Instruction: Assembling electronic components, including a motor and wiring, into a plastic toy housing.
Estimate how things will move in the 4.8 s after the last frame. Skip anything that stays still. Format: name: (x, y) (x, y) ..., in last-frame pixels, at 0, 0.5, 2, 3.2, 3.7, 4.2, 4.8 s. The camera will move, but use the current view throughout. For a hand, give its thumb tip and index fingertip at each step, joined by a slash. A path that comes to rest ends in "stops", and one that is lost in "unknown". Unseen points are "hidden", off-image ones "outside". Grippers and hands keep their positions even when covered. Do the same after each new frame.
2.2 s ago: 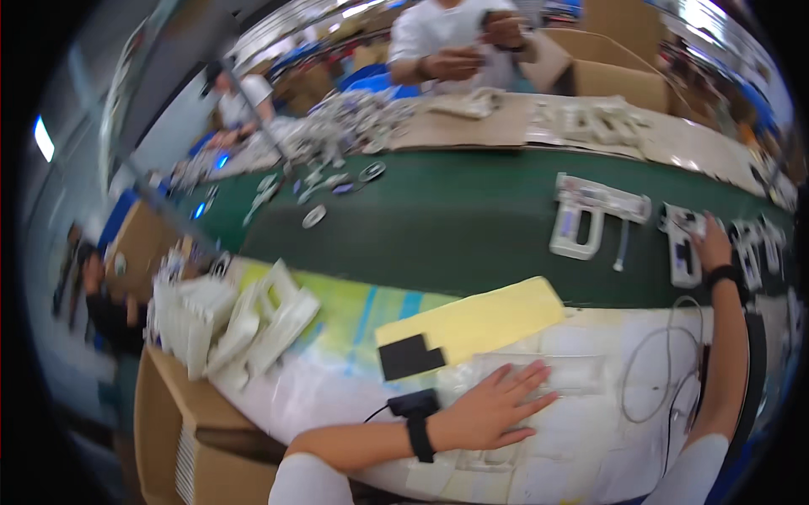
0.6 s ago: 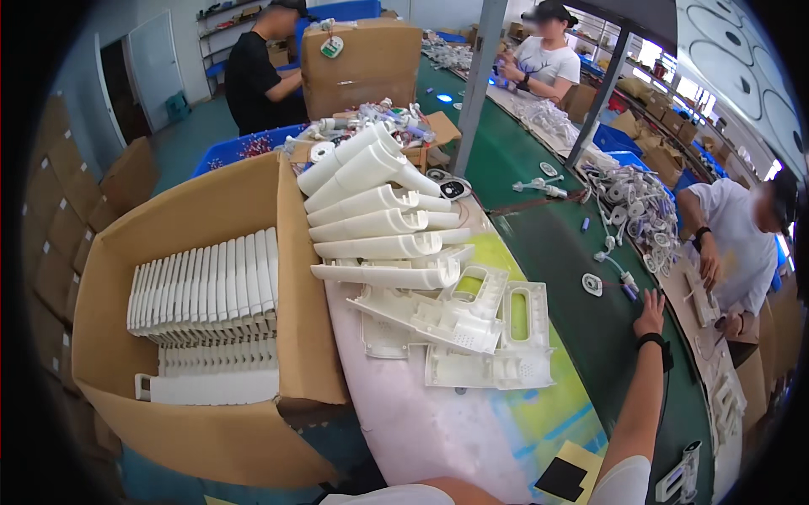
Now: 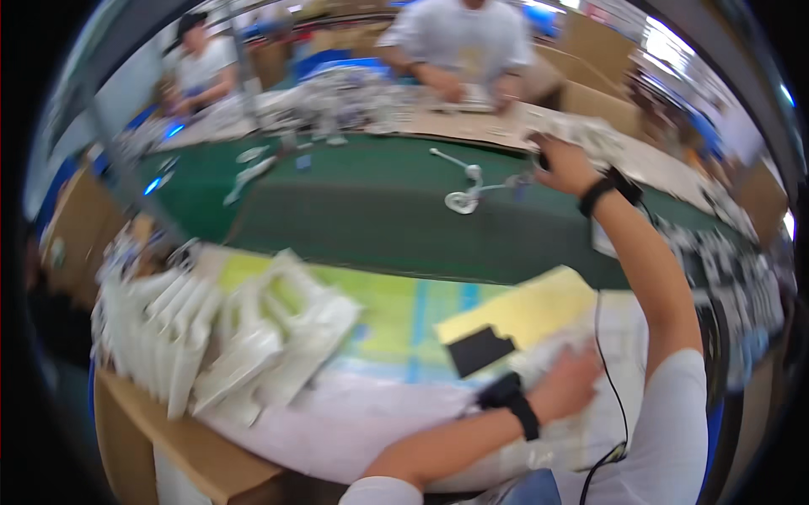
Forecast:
motor assembly with wires, battery and tube: (493, 187) (633, 290) (630, 308) (585, 330) (598, 329) (590, 327) (592, 326)
left hand: (589, 393)/(595, 367) (600, 400)/(614, 372) (615, 329)/(613, 291) (563, 393)/(559, 353) (586, 383)/(600, 369) (570, 381)/(572, 380) (572, 378)/(572, 378)
right hand: (537, 175)/(533, 140) (644, 282)/(653, 272) (637, 321)/(639, 292) (588, 393)/(583, 381) (605, 394)/(619, 370) (577, 417)/(585, 401) (579, 422)/(584, 395)

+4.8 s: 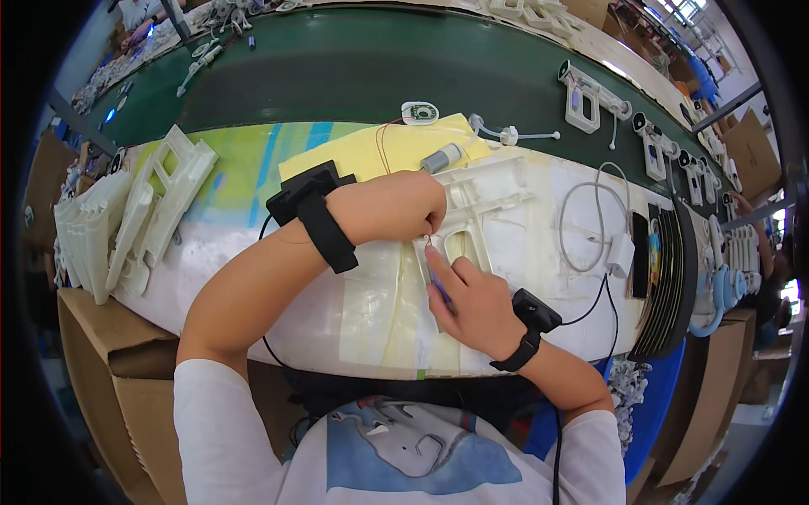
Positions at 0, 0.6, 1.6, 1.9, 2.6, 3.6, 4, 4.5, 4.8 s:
white plastic toy gun housing half: (463, 217) (463, 217) (463, 217) (467, 212) (443, 214) (446, 213) (443, 208) (441, 212) (445, 214)
left hand: (420, 228)/(424, 230) (417, 219)/(433, 212) (457, 277)/(474, 201) (448, 249)/(453, 178) (401, 236)/(426, 207) (401, 243)/(421, 226) (404, 237)/(422, 217) (406, 239)/(435, 222) (402, 242)/(434, 226)
right hand: (435, 292)/(430, 250) (447, 300)/(442, 253) (492, 111)/(485, 93) (564, 208)/(557, 189) (471, 256)/(459, 228) (479, 272)/(472, 252) (501, 236)/(482, 220) (494, 239)/(477, 232) (490, 239)/(479, 235)

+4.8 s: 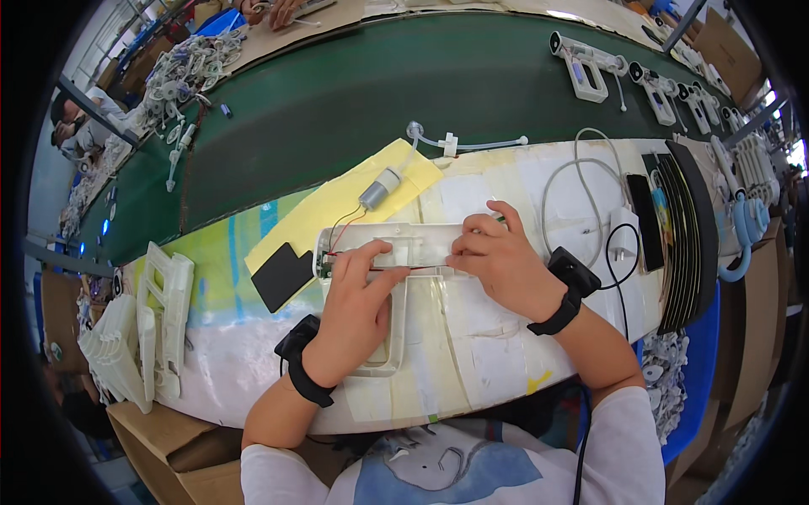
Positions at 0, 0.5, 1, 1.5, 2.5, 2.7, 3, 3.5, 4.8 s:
white plastic toy gun housing half: (407, 263) (400, 259) (399, 279) (396, 288) (392, 300) (392, 300) (392, 300) (392, 300) (393, 283)
motor assembly with wires, battery and tube: (379, 191) (373, 189) (354, 211) (355, 239) (375, 235) (397, 258) (383, 266) stops
left hand: (377, 298)/(403, 275) (377, 294)/(404, 271) (393, 302)/(402, 272) (398, 309)/(410, 281) (370, 246)/(377, 223) (393, 276)/(392, 248) (375, 301)/(363, 274) (375, 305)/(357, 260) (454, 259)/(455, 238)
right hand: (469, 265)/(455, 265) (466, 257)/(450, 251) (423, 162)/(414, 129) (449, 275)/(433, 255) (454, 279)/(444, 264) (456, 273)/(443, 259) (458, 270)/(447, 257) (454, 263)/(445, 250) (434, 182)/(442, 168)

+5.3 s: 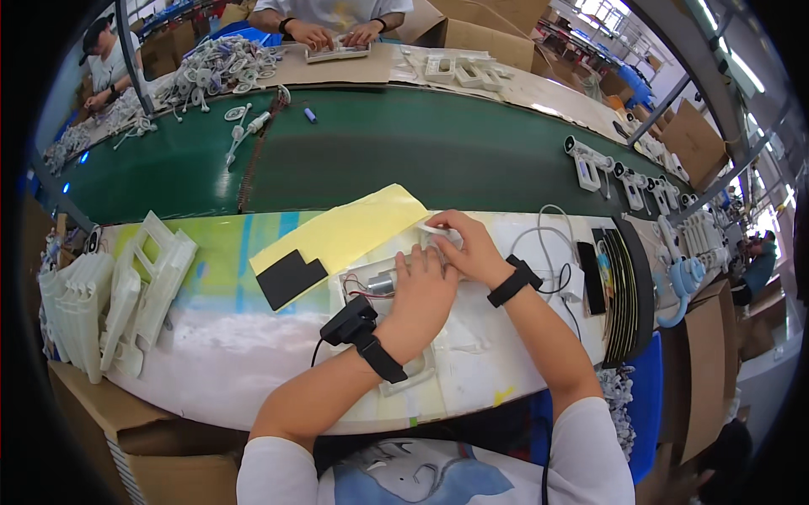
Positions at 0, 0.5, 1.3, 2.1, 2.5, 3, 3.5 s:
white plastic toy gun housing half: (392, 293) (397, 292) (400, 294) (402, 291) (411, 297) (537, 159) (536, 157)
motor assembly with wires, battery and tube: (384, 283) (386, 282) (386, 281) (389, 282) (411, 278) (542, 148) (538, 149)
left hand: (436, 286)/(443, 262) (432, 290)/(440, 269) (436, 294)/(451, 267) (460, 315)/(480, 280) (476, 165)/(495, 127) (165, 244)/(163, 209) (164, 275)/(146, 250)
right hand: (440, 237)/(436, 220) (460, 247)/(468, 236) (461, 253)/(469, 252) (425, 366)/(442, 354) (415, 338)/(431, 325) (539, 198)/(544, 193) (536, 177)/(537, 182)

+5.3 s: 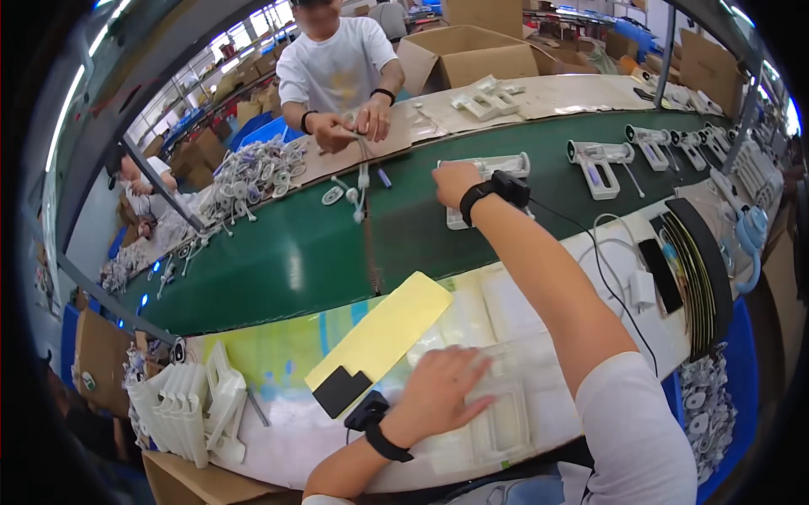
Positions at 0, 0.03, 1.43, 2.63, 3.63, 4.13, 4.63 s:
white plastic toy gun housing half: (503, 391) (501, 393) (486, 359) stops
yellow backing sheet with black foam pads: (379, 341) (379, 341) (379, 341) (379, 341) (379, 341) (376, 341) (357, 247)
left hand: (486, 400)/(479, 367) (488, 403)/(492, 367) (478, 367)/(461, 343) (479, 365)/(466, 345) (460, 361)/(464, 350) (349, 418)/(329, 369) (389, 298)/(394, 249)
right hand: (442, 188)/(440, 183) (433, 191)/(431, 186) (479, 346)/(460, 320) (489, 346)/(468, 320) (480, 349)/(472, 320) (571, 275)/(564, 255) (476, 264)/(461, 227)

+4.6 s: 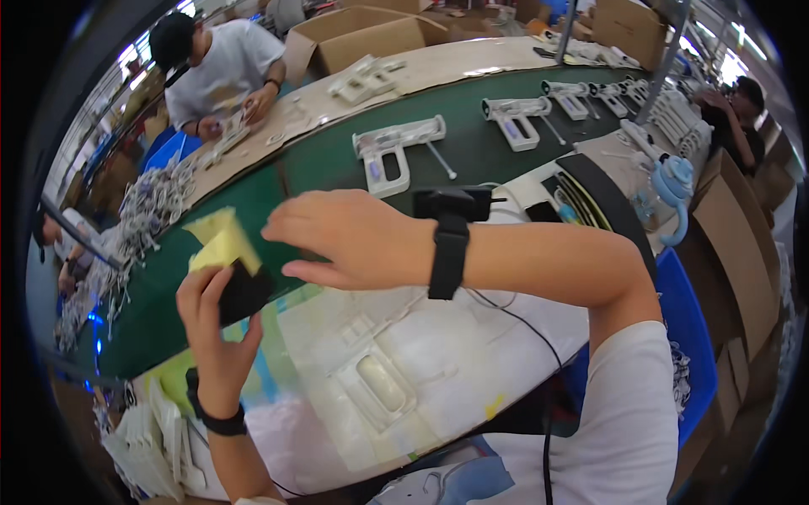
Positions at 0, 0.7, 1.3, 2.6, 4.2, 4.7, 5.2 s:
yellow backing sheet with black foam pads: (230, 263) (299, 166) (316, 183) (327, 181) (317, 232) (273, 327) (281, 325)
black foam pad: hidden (287, 143) (300, 154) (428, 120) stops
left hand: (247, 314)/(229, 271) (315, 169)/(308, 151) (314, 178)/(314, 168) (306, 171)/(308, 169) (279, 219)/(267, 198) (218, 343)/(204, 333) (229, 360)/(210, 350)
right hand: (304, 273)/(282, 239) (316, 159)/(320, 147) (322, 178)/(318, 160) (331, 182)/(324, 156) (437, 166)/(428, 164) (432, 158)/(423, 146) (406, 275)/(393, 262)

